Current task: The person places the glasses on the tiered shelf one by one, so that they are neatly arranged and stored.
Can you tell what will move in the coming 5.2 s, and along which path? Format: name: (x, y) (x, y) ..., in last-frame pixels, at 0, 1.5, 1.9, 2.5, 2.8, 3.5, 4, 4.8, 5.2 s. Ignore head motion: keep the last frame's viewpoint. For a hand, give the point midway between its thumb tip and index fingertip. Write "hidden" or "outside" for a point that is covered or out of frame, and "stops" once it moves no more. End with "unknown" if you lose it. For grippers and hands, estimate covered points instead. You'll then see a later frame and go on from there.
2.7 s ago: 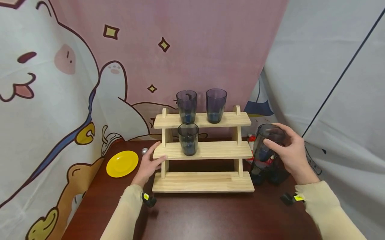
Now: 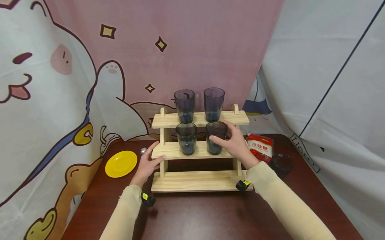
dark translucent glass: (281, 165) (281, 165) (281, 165) (281, 165) (281, 165) (281, 169) (279, 170) (291, 176) (299, 178)
right hand: (218, 128) (254, 136) (275, 140) (284, 156) (285, 159) (285, 161) (286, 161) (296, 164) (302, 162)

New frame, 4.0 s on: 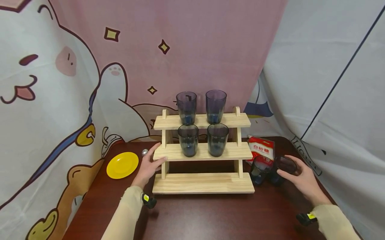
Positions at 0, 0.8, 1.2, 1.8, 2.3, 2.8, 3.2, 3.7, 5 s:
dark translucent glass: (282, 170) (293, 176) (298, 175) (289, 170) (267, 167) (241, 169) (218, 172) (202, 170) (192, 173)
right hand: (287, 163) (298, 166) (303, 165) (293, 160) (269, 157) (242, 160) (218, 166) (202, 164) (191, 168)

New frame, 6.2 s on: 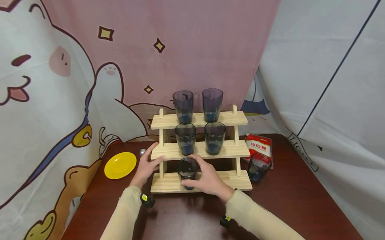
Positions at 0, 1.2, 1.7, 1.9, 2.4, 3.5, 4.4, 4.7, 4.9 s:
dark translucent glass: (258, 168) (258, 168) (258, 168) (259, 168) (259, 168) (264, 167) (236, 169) (228, 171) (224, 172)
right hand: (189, 169) (257, 159) (261, 160) (263, 159) (262, 160) (266, 159) (237, 162) (229, 164) (224, 165)

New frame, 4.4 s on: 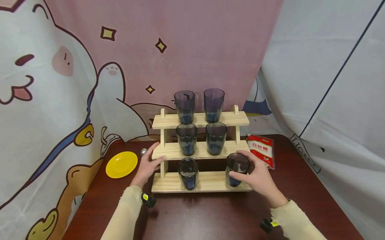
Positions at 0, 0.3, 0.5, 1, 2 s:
dark translucent glass: (237, 169) (229, 171) (225, 172) (220, 172) (219, 173)
right hand: (238, 162) (230, 164) (225, 165) (220, 166) (219, 166)

